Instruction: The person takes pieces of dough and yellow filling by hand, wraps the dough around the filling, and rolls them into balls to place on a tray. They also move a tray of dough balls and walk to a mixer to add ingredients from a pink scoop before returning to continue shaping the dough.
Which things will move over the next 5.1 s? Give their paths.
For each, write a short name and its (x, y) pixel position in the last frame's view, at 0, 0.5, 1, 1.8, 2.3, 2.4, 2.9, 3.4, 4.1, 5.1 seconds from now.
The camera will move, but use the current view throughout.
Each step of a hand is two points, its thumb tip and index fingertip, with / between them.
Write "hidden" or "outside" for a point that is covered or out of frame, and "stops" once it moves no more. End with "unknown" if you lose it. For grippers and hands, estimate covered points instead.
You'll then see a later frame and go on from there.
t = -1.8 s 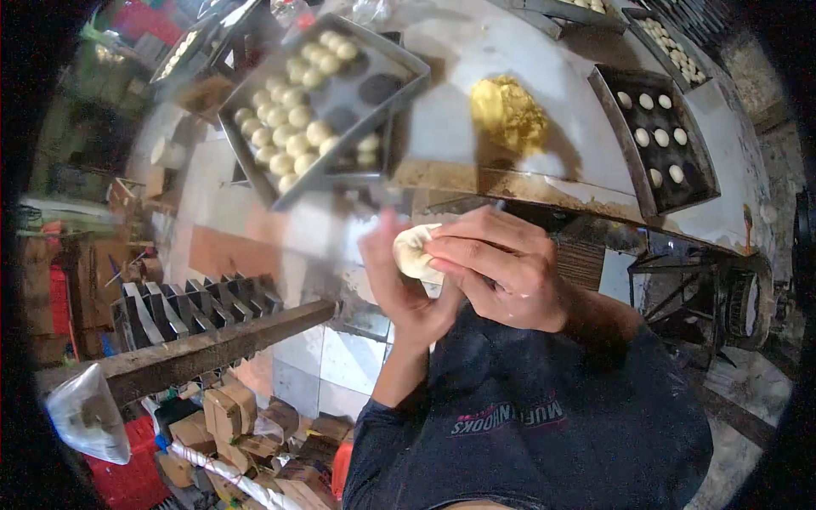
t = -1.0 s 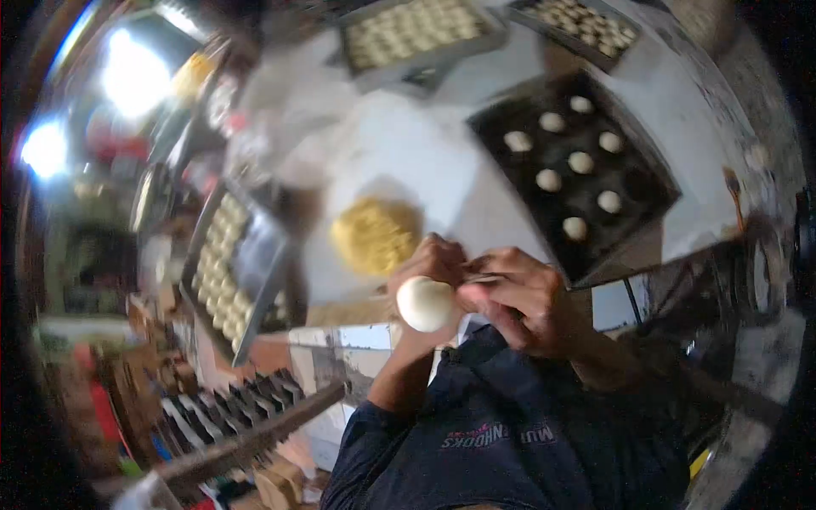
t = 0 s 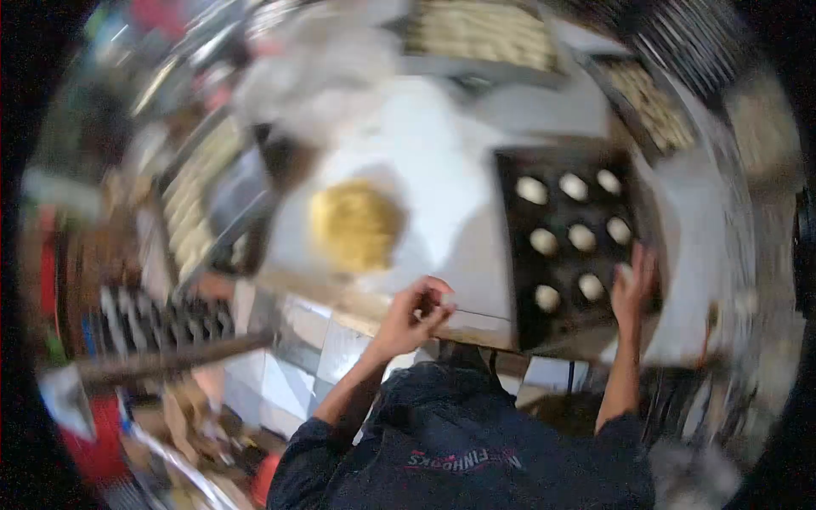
square metal baking tray with nine dark circles: (97, 325) (97, 325) (97, 325) (126, 378) (208, 467) (208, 452) (443, 345) (595, 235) (576, 230) (596, 243)
pale dough ball: hidden hidden hidden hidden hidden hidden hidden hidden (199, 262) (253, 287)
left hand: (450, 306)/(445, 293) (228, 471)/(221, 465) (225, 484)/(225, 484) (314, 497)/(322, 497) (291, 470)/(289, 468) (301, 459)/(299, 456) (299, 418)/(294, 408) (307, 355)/(303, 344) (208, 227)/(201, 228) (245, 301)/(265, 241)
right hand: (618, 266)/(634, 244) (270, 404)/(260, 397) (177, 434)/(165, 426) (141, 399)/(141, 399) (221, 480)/(211, 462) (239, 485)/(222, 461) (513, 455)/(512, 455) (637, 343)/(637, 341) (599, 300)/(610, 287) (251, 281)/(253, 262)

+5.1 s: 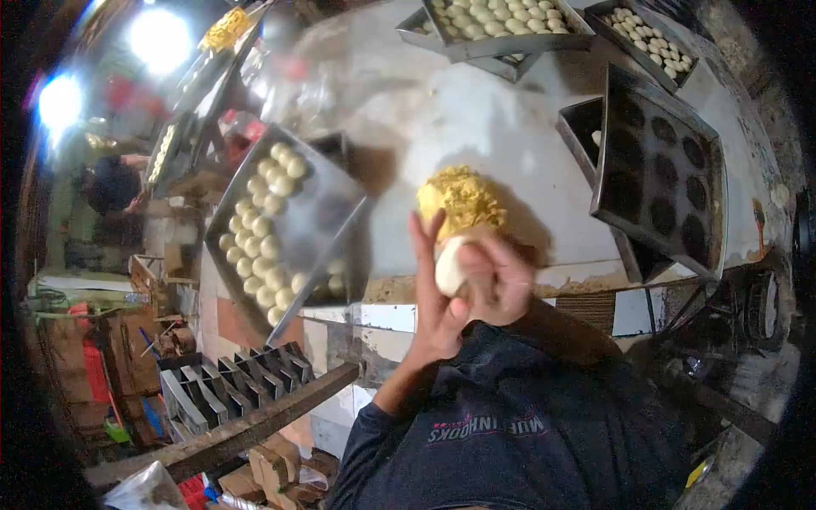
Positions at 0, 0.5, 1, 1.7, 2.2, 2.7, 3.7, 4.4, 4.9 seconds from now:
pale dough ball: (453, 266) (387, 334) (401, 238) (424, 182) (350, 264) (333, 407) (593, 239) (623, 186) (623, 186)
left hand: (463, 279)/(442, 218) (357, 346)/(380, 328) (383, 233)/(392, 209) (429, 174)/(432, 164) (358, 303)/(320, 262) (349, 415)/(308, 402) (625, 232)/(614, 225) (538, 285)/(534, 266) (282, 276)/(267, 282)
right hand: (449, 260)/(445, 239) (367, 297)/(374, 290) (460, 180)/(458, 172) (459, 167)/(442, 148) (353, 284)/(353, 262) (328, 437)/(316, 422) (668, 228)/(663, 212) (619, 182)/(614, 152) (536, 210)/(533, 199)

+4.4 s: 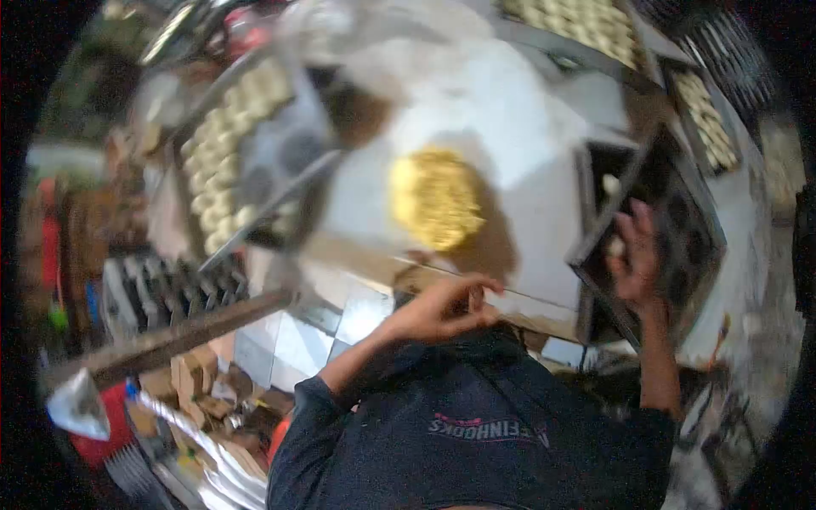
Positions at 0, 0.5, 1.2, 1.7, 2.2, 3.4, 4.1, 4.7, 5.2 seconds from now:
pale dough ball: hidden (226, 202) (495, 282) (328, 334) (331, 308) (309, 289) (249, 420) (544, 294) (658, 217)
left hand: (483, 320)/(487, 297) (232, 203)/(216, 203) (499, 295)/(486, 244) (327, 335)/(345, 318) (315, 309)/(341, 282) (313, 316)/(324, 237) (230, 435)/(260, 409) (602, 299)/(581, 286) (621, 275)/(624, 253)
right hand: (615, 252)/(626, 219) (515, 254)/(517, 240) (507, 302)/(509, 265) (355, 307)/(356, 291) (460, 237)/(458, 220) (341, 295)/(348, 269) (261, 432)/(254, 418) (581, 335)/(583, 315) (656, 221)/(656, 211)

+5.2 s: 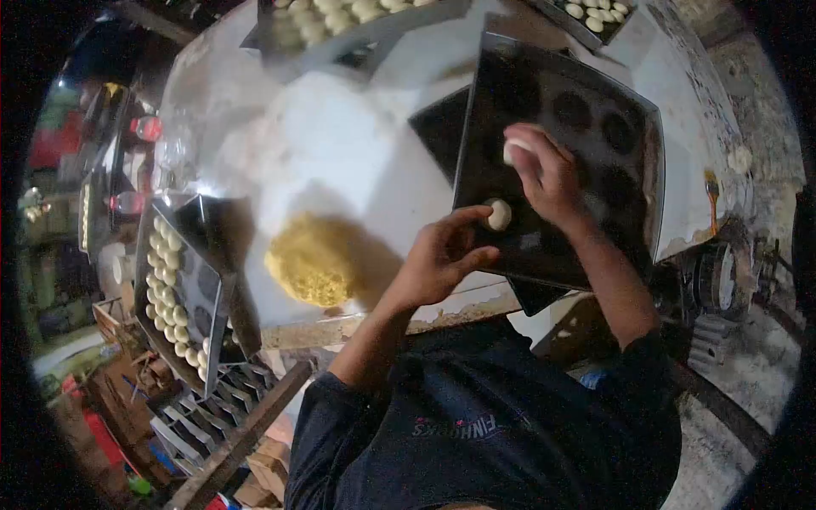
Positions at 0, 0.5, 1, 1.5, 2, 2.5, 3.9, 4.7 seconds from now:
pale dough ball: hidden hidden (189, 349) (296, 341) (279, 398) (276, 400) (235, 444) (263, 462)
left hand: (491, 250)/(488, 222) (278, 370)/(273, 349) (202, 349)/(190, 342) (306, 355)/(290, 311) (279, 404)/(287, 381) (260, 406)/(270, 380) (241, 455)/(222, 422) (276, 481)/(246, 446)
right hand: (513, 160)/(509, 146) (488, 161)/(491, 120) (287, 333)/(287, 317) (319, 365)/(290, 333) (273, 382)/(270, 368) (325, 296)/(320, 281) (242, 441)/(233, 431) (292, 466)/(275, 467)

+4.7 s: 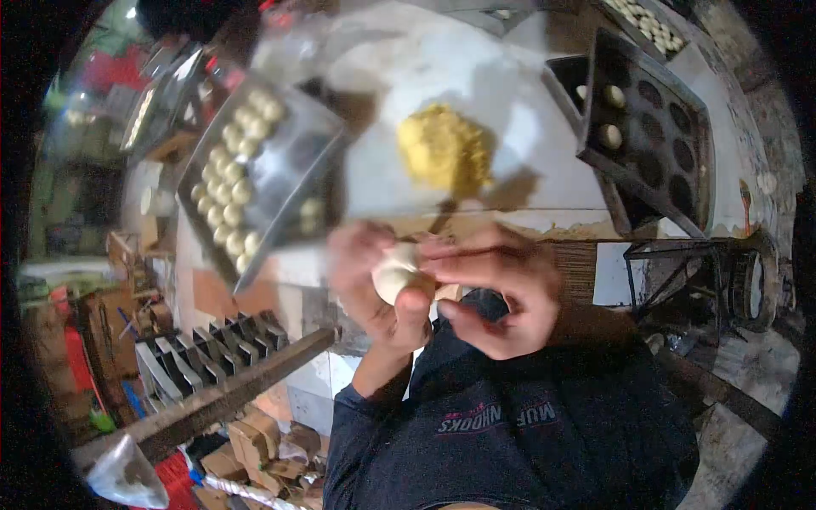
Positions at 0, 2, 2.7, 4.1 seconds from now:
pale dough ball: (400, 274) (619, 66) stops
pale dough ball: hidden (238, 210) (452, 152) (417, 173)
left hand: (429, 300)/(375, 244) (256, 197)/(250, 189) (453, 174)/(424, 110) (402, 174)/(409, 155)
right hand: (443, 295)/(436, 269) (595, 207)/(576, 207) (466, 173)/(460, 159) (475, 131)/(470, 118)

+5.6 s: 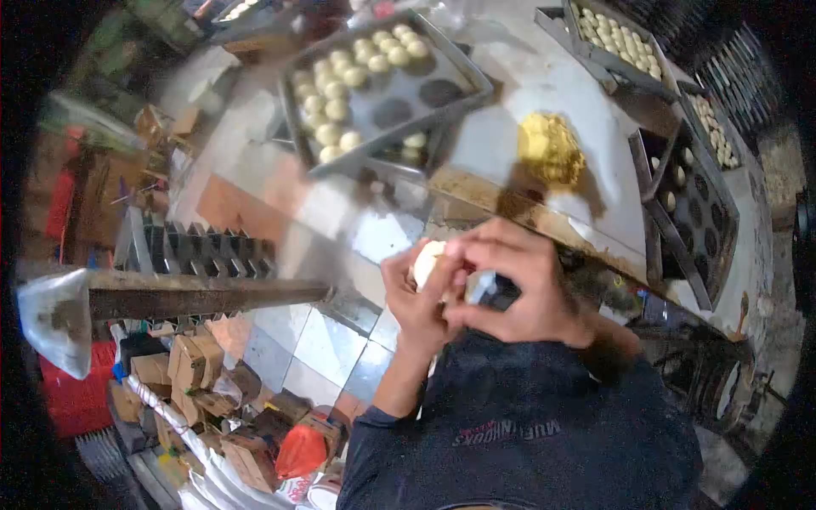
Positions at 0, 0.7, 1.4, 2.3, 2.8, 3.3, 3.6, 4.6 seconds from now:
pale dough ball: (433, 265) (731, 240) (727, 246) (723, 238) hidden hidden hidden hidden
left hand: (467, 276)/(455, 246) (719, 253)/(710, 208) (697, 250)/(695, 248) (582, 353)/(576, 350) outside (465, 489)/(471, 487) (450, 508)/(453, 506) outside
right hand: (460, 292)/(468, 255) (703, 257)/(715, 240) (741, 251)/(738, 236) (697, 207)/(701, 189) (485, 343)/(489, 334) (324, 415)/(326, 406) outside outside

